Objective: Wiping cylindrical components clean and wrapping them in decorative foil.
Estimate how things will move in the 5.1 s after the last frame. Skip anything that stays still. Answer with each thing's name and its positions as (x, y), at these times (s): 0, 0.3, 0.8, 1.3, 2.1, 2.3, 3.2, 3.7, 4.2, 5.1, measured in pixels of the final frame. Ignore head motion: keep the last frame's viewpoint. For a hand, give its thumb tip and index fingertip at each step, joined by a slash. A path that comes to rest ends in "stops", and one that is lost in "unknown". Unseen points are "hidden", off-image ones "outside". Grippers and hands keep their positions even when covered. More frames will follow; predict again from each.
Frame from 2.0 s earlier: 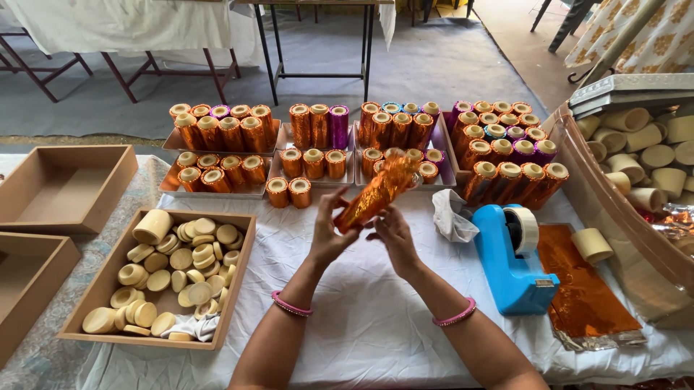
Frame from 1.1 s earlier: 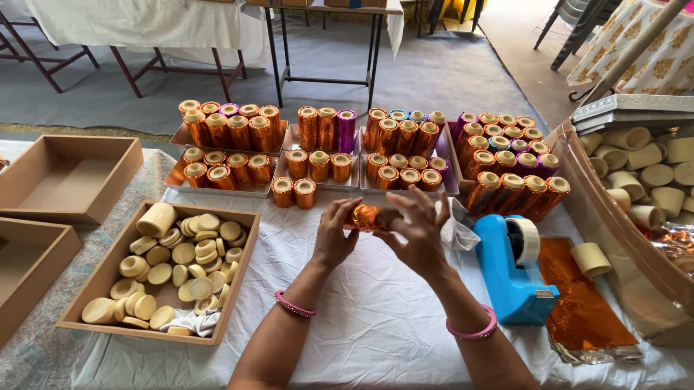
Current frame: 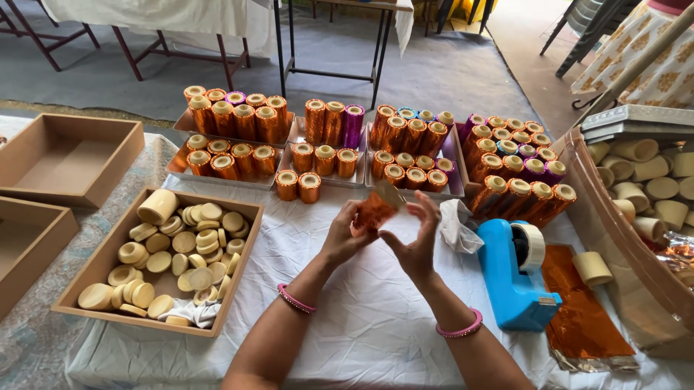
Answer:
orange foil-wrapped cylinder: (374, 211) (375, 216) (375, 216) (374, 225) (378, 226) stops
left hand: (381, 235)/(371, 206) (380, 233)/(358, 201) (382, 235)/(363, 207) (381, 241)/(364, 205) (382, 241)/(372, 209) (383, 243)/(377, 211) (387, 249)/(378, 207) (387, 246)/(380, 213) (385, 253)/(377, 207) (388, 244)/(376, 206)
right hand: (380, 234)/(421, 197) (376, 234)/(387, 220) (376, 236)/(385, 223) (376, 238)/(387, 226) (384, 241)/(406, 229) (378, 240)/(388, 226) (375, 239)/(388, 225) (382, 240)/(398, 222) stops

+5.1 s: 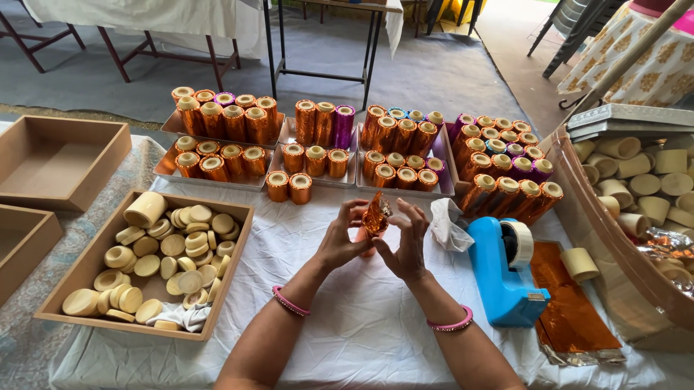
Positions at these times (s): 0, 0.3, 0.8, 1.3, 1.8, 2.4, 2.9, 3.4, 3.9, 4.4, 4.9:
left hand: (379, 241)/(367, 203) (379, 242)/(375, 215) (380, 248)/(372, 214) (377, 239)/(376, 214) (375, 238)/(374, 210) (378, 239)/(377, 212) (378, 239)/(380, 216) (376, 239)/(378, 213) (376, 237)/(371, 221) stops
right hand: (373, 238)/(390, 219) (371, 239)/(384, 223) (360, 245)/(379, 221) (370, 234)/(378, 223) (365, 231)/(375, 224) (366, 234)/(377, 227) (367, 233)/(379, 221) (365, 232)/(376, 214) (366, 234)/(378, 224) stops

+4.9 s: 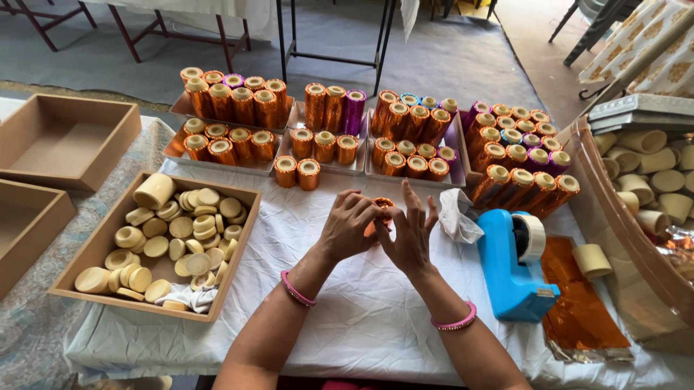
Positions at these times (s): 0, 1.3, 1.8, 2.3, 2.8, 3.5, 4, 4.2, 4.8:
orange foil-wrapped cylinder: (378, 216) (382, 208) (374, 216) (375, 217) (372, 219) (375, 221) (383, 232) (382, 223) (377, 225)
left hand: (385, 228)/(383, 213) (383, 223)/(386, 203) (238, 207)/(239, 194) (164, 286)/(164, 271) (134, 230)/(143, 209) (291, 191)/(291, 181) (390, 217)/(396, 205) (383, 225)/(392, 206) (380, 223)/(381, 199)
right hand: (375, 221)/(387, 211) (381, 216)/(386, 202) (372, 212)/(382, 203) (372, 217)/(382, 203) (369, 216)/(379, 202) (371, 223)/(389, 199) (378, 222)/(407, 196) (375, 227)/(395, 197) (377, 225)/(384, 200)

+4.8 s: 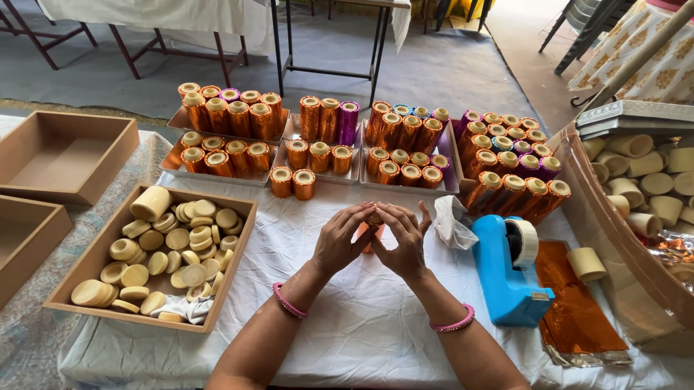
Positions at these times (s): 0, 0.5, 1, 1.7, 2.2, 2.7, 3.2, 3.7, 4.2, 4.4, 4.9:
orange foil-wrapped cylinder: (370, 233) (373, 229) (370, 225) (226, 130) (165, 177) (167, 173) (186, 161) stops
round wooden cap: (374, 216) (378, 215) (376, 212) (227, 116) (157, 162) (158, 159) (177, 149) stops
plain beige cylinder: hidden hidden hidden hidden hidden hidden hidden (626, 199) (609, 195) (625, 168) (410, 224)
left hand: (374, 230)/(374, 207) (377, 227)/(374, 209) (378, 233)/(369, 204) (235, 130)/(213, 101) (168, 174)/(149, 155) (177, 170)/(148, 149) (340, 139)/(328, 123) (360, 194)/(355, 185) (377, 196)/(370, 187) (379, 197)/(372, 188) (421, 226)/(419, 191)
right hand: (371, 233)/(377, 209) (380, 232)/(381, 207) (373, 229)/(387, 200) (374, 225)/(393, 196) (371, 226)/(384, 201) (370, 229)/(381, 203) (376, 227)/(387, 205) (670, 197)/(674, 195) (604, 188)/(616, 190) (619, 169)/(640, 172) (421, 212)/(429, 206)

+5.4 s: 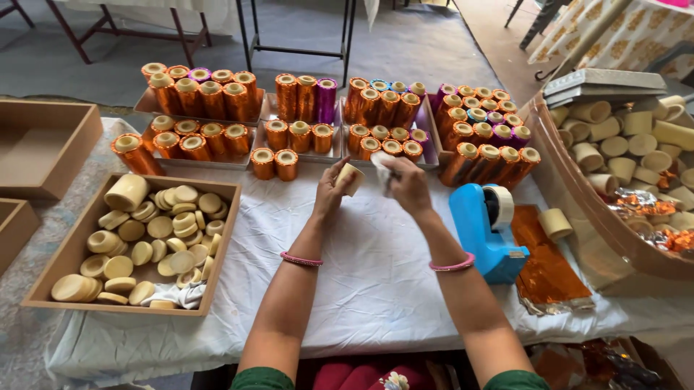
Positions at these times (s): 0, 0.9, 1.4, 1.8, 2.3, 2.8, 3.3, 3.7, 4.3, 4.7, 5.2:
plain beige cylinder: (348, 179) (340, 187) (349, 190) (340, 196) (350, 193) (333, 184) (346, 188) (341, 191) (341, 189) (355, 198) (339, 192)
white wiping cloth: (385, 168) (353, 197) (359, 189) (353, 187) (359, 191) (353, 177) (353, 183) (348, 186) (356, 175) (357, 184) (347, 186)
left hand: (356, 175)/(351, 159) (328, 161)/(334, 174) (338, 170)/(343, 180) (332, 170)/(339, 182) (341, 172)/(344, 180) (333, 168)/(329, 172) (345, 175)/(343, 176) (336, 172)/(341, 180) (325, 173)/(333, 177) (348, 180)/(346, 178) (334, 171)/(341, 179)
right hand: (387, 172)/(383, 160) (357, 193)/(351, 195) (357, 190)/(353, 179) (349, 196)/(343, 190) (363, 195)/(357, 179) (355, 191)/(353, 173) (354, 187)/(354, 176) (342, 201)/(346, 186) (354, 191)/(353, 175) (365, 179)/(354, 185) (341, 197)/(344, 182)

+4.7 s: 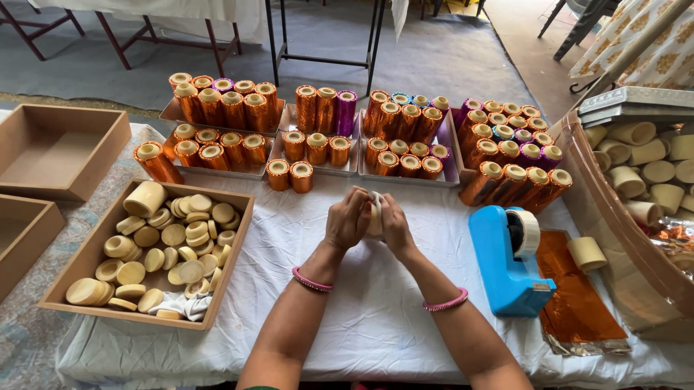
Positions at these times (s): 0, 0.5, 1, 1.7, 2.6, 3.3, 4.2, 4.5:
plain beige cylinder: (373, 218) (357, 208) (364, 209) (373, 217) (361, 210) (361, 209) (373, 213) (372, 213)
left hand: (367, 200)/(365, 197) (353, 187)/(360, 196) (358, 187)/(364, 196) (369, 198)/(367, 196) (355, 186)/(367, 196) (356, 189)/(363, 200) (365, 194)/(368, 192) (362, 192)/(367, 191)
right hand: (385, 198)/(373, 204) (359, 216)/(363, 201) (367, 212)/(372, 199) (384, 200)/(376, 202) (361, 219)/(368, 202) (360, 221)/(363, 203) (383, 199)/(378, 197) (378, 205)/(381, 197)

